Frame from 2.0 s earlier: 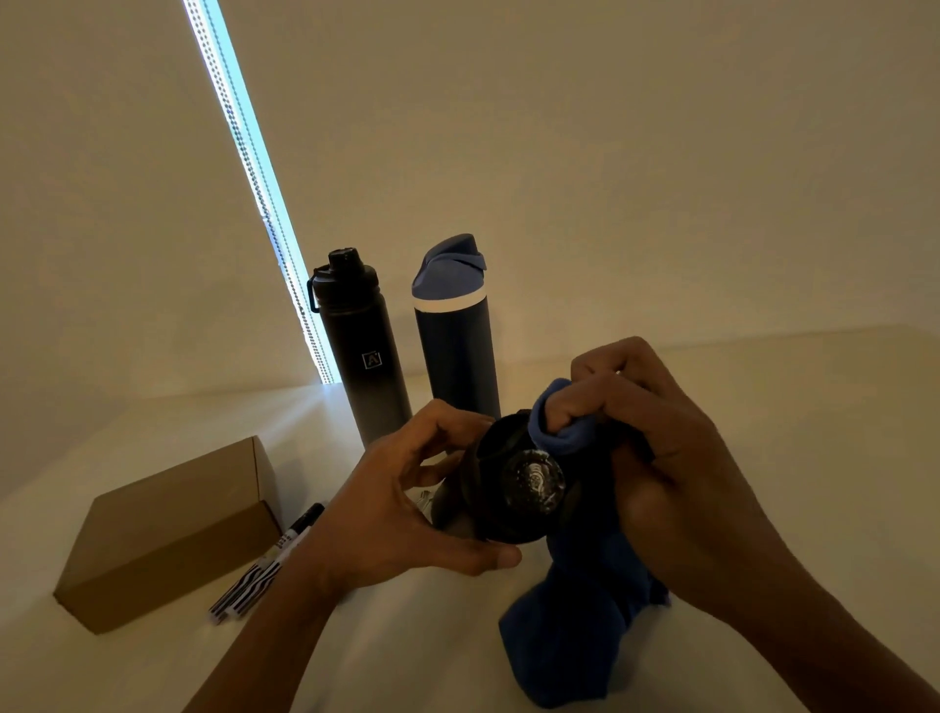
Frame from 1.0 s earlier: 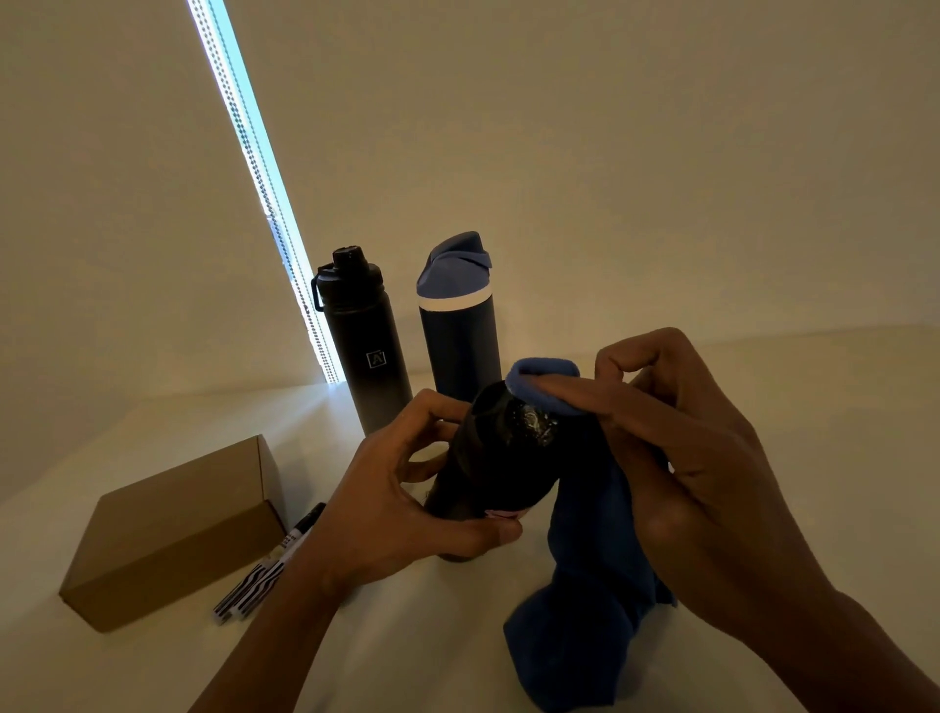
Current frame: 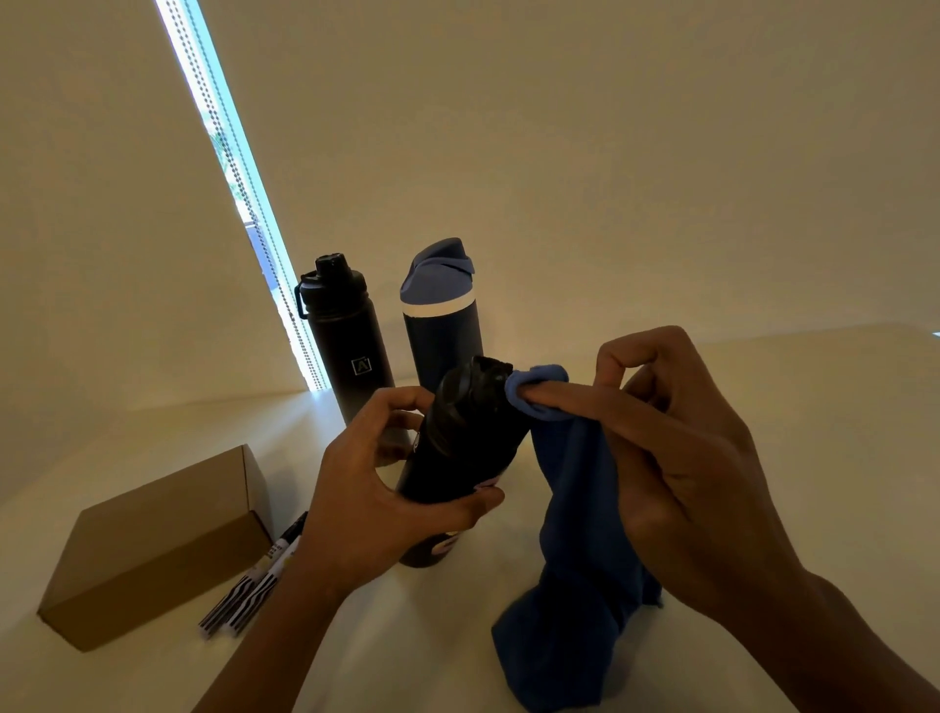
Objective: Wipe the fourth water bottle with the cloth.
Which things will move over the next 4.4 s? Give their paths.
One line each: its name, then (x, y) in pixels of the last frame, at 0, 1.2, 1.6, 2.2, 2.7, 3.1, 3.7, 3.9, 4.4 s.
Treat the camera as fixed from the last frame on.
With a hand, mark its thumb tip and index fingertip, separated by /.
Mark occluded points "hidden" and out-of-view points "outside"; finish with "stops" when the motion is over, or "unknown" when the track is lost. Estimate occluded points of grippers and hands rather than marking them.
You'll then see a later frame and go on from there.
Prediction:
black bottle with colorful letters: (458, 462) (477, 462) (461, 464) (463, 461) (457, 464) (457, 461) (454, 474) stops
blue cloth: (576, 562) (587, 568) (583, 566) (577, 563) (560, 598) (555, 605) stops
left hand: (488, 500)/(439, 406) (500, 521)/(467, 422) (493, 512)/(454, 411) (492, 502)/(449, 400) (496, 495)/(443, 397) (474, 468)/(445, 396) (483, 475)/(433, 406) stops
right hand: (608, 388)/(580, 376) (624, 401)/(586, 398) unknown

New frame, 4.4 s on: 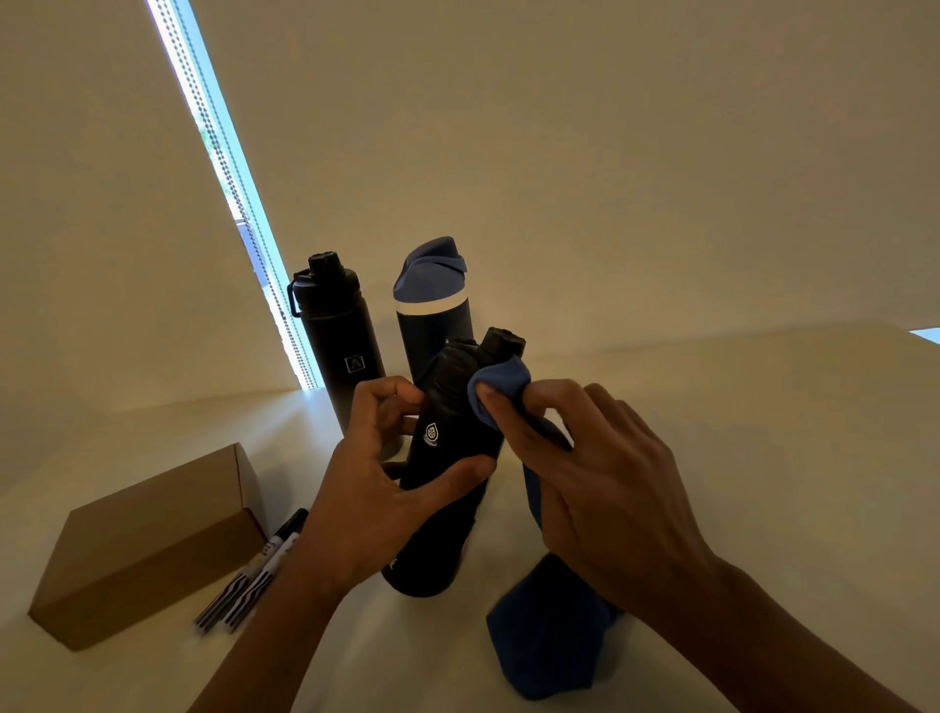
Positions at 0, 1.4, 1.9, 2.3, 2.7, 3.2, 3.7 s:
black bottle with colorful letters: (446, 465) (488, 461) (491, 463) (483, 463) (485, 466) (484, 469) (450, 449)
blue cloth: (546, 600) (585, 565) (583, 566) (583, 561) (583, 561) (579, 560) (592, 542)
left hand: (481, 469)/(425, 402) (520, 525)/(463, 419) (517, 523)/(468, 414) (513, 522)/(461, 412) (517, 525)/(468, 412) (519, 527)/(468, 418) (484, 471)/(414, 388)
right hand: (535, 455)/(497, 387) (607, 401)/(560, 410) (613, 407)/(560, 412) (580, 405)/(534, 399) (580, 414)/(527, 401) (585, 427)/(542, 416) (607, 388)/(565, 372)

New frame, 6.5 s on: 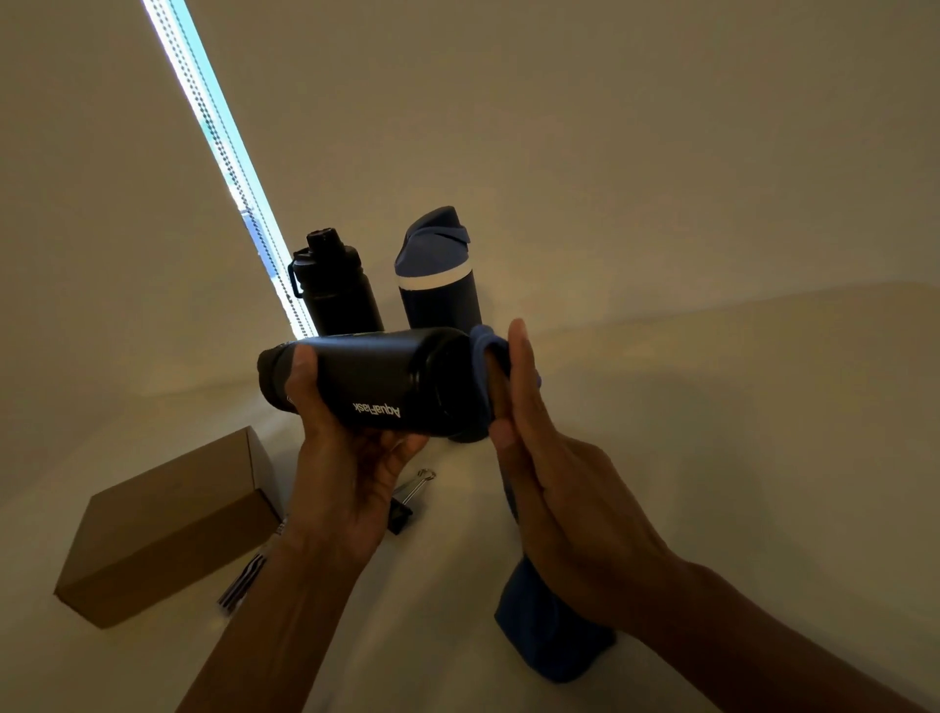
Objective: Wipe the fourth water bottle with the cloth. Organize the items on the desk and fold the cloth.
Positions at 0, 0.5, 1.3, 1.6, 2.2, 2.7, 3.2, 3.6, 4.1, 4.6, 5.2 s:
black bottle with colorful letters: hidden hidden (358, 380) (372, 378) (437, 410) (480, 404) (620, 333) (618, 342) (608, 340) stops
blue cloth: hidden hidden (531, 565) (533, 556) (549, 582) stops
black and gray gradient bottle: (341, 301) (341, 301) (341, 301) (341, 301) (341, 301) (341, 301) (341, 301) (341, 301) (341, 301) (341, 301) (325, 345)

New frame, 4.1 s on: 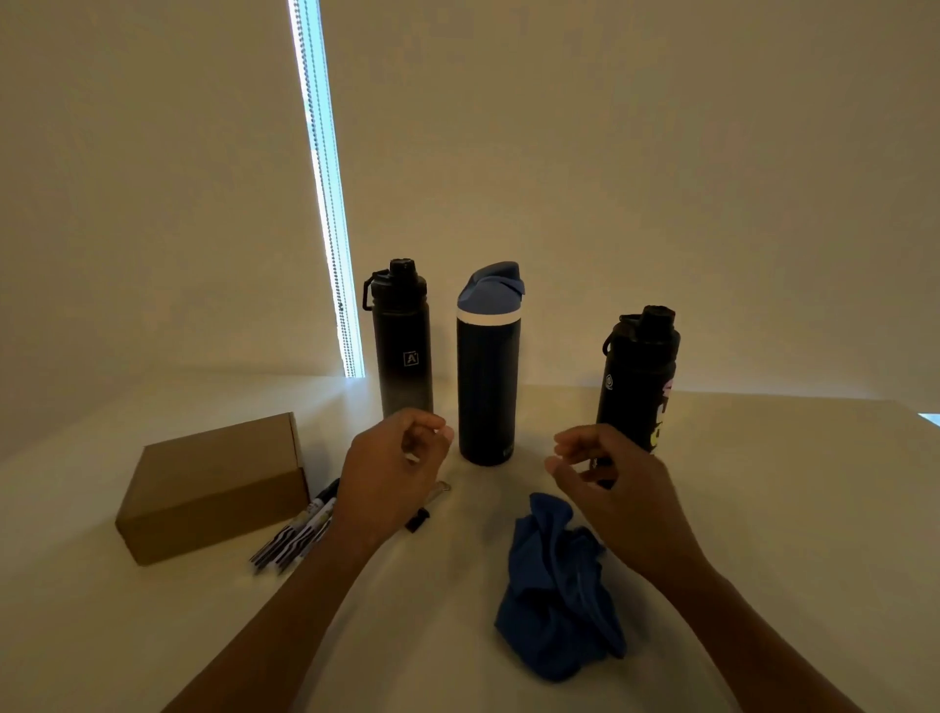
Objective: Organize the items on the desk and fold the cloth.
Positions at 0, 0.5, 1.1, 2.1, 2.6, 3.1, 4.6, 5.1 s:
black and gray gradient bottle: (402, 350) (402, 350) (403, 356) (539, 365) (714, 416) (725, 422) stops
brown cardboard box: (216, 485) (216, 485) (216, 485) (216, 485) (216, 485) (216, 485) (216, 485) (316, 423)
left hand: (434, 446)/(430, 431) (389, 414)/(365, 388) (333, 448)/(284, 401) (361, 455)/(362, 419) (374, 465)/(373, 429) (369, 460)/(374, 425) (246, 460)/(212, 438) (270, 422)/(266, 417)
right hand: (553, 462)/(561, 443) (424, 426)/(443, 387) (371, 405)/(413, 364) (493, 430)/(548, 379) (663, 467)/(733, 424) (670, 477)/(747, 438) (337, 498)/(385, 431) (352, 450)/(386, 405)

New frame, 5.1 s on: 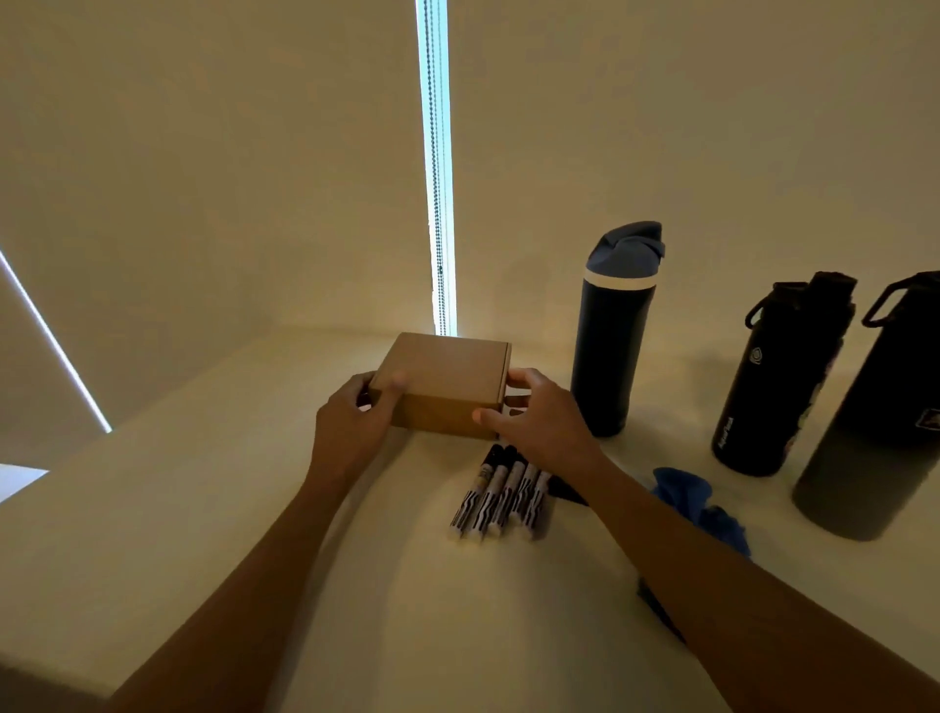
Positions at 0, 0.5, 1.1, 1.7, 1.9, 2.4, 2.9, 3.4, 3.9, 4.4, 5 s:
navy bottle with blue lid and white band: (613, 331) (613, 331) (613, 331) (613, 331) (613, 331) (613, 331) (596, 331) (592, 326) stops
left hand: (398, 378)/(388, 374) (426, 411)/(399, 370) (441, 410)/(385, 362) (513, 409)/(479, 360) (529, 408)/(504, 364) (502, 413)/(488, 376) (496, 409)/(480, 374) (492, 410)/(476, 377) (494, 411)/(477, 377) (492, 412)/(477, 377) (512, 420)/(502, 385)
right hand: (477, 411)/(504, 368) (489, 406)/(511, 367) (505, 401)/(527, 371) (628, 402)/(641, 394) (637, 409)/(650, 398) (609, 411)/(629, 362) (572, 397)/(608, 360) (566, 389)/(607, 357) (564, 388)/(608, 359) (566, 390)/(611, 361) (657, 420)/(671, 401)

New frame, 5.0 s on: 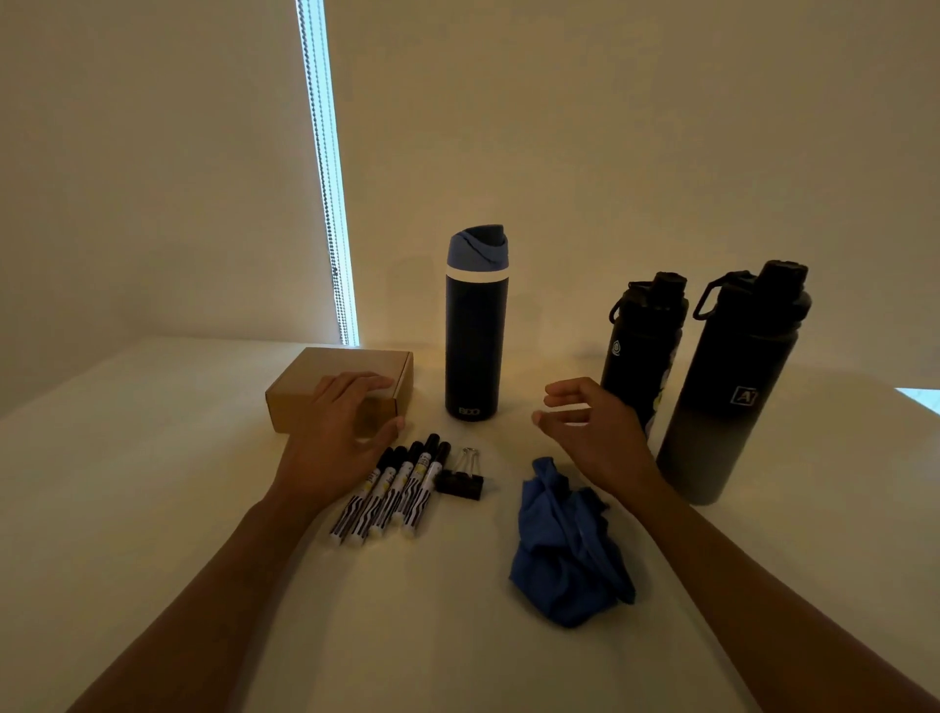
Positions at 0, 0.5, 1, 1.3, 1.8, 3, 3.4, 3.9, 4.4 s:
black and gray gradient bottle: (731, 385) (731, 385) (731, 385) (726, 389) (625, 378) (566, 347) (553, 330) stops
left hand: (400, 422)/(389, 387) (471, 428)/(463, 387) (620, 426)/(588, 382) (612, 431)/(582, 392) (529, 423)/(515, 394) (578, 420)/(538, 370) (561, 395)/(526, 360) (564, 400)/(527, 374) (563, 401)/(528, 373)
right hand: (536, 413)/(549, 394) (648, 447)/(657, 424) (708, 457)/(766, 418) (703, 459)/(740, 418) (624, 453)/(652, 424) (622, 414)/(655, 377) (623, 406)/(665, 375) stops

